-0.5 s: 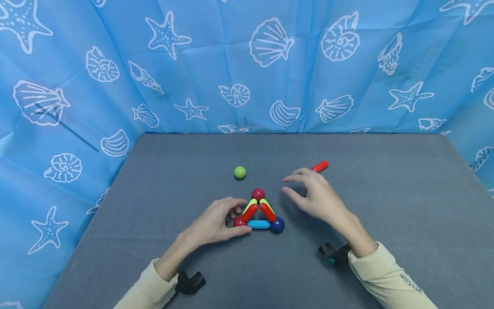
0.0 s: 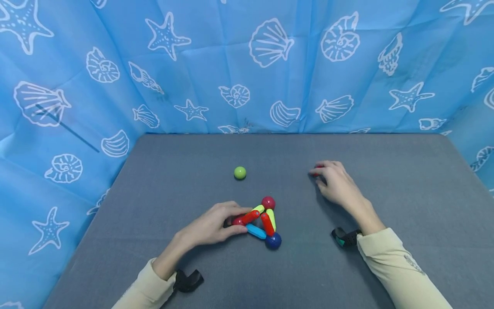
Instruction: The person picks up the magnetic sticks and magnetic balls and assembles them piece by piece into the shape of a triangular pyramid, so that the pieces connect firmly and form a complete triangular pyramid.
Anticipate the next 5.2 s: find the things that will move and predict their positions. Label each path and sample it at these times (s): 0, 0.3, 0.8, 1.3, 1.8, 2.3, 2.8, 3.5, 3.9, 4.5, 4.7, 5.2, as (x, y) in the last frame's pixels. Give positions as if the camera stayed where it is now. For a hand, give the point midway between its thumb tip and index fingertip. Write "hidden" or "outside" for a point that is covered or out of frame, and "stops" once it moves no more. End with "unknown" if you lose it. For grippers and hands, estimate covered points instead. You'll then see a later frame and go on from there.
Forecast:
triangular frame of magnetic sticks and balls: (260, 222) (259, 222) (259, 222) (261, 222) (258, 221) (255, 222) (254, 223) (247, 224) (244, 223) stops
red magnetic stick: (317, 169) (321, 176) (326, 179) (299, 185) (278, 205) (269, 216) (265, 216) (255, 219) (252, 220) (252, 220) (252, 220) (256, 218)
green magnetic ball: (240, 173) (240, 173) (240, 173) (240, 173) (240, 173) (240, 173) (240, 173) (240, 173) (240, 173) (240, 172) (241, 174) (247, 179)
left hand: (255, 222) (252, 217) (245, 207) (258, 217) (257, 217) (256, 217) (258, 216) (251, 219) (246, 217) (246, 217) unknown
right hand: (319, 176) (323, 177) (325, 179) (300, 187) (279, 208) (270, 219) (265, 219) (256, 221) (258, 191) (242, 173) (243, 176) (248, 181)

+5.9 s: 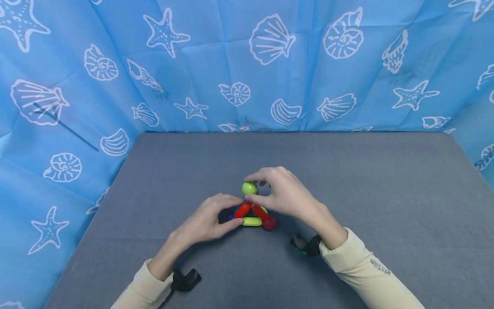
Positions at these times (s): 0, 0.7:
green magnetic ball: (249, 189) (248, 201)
right hand: (250, 192) (249, 203)

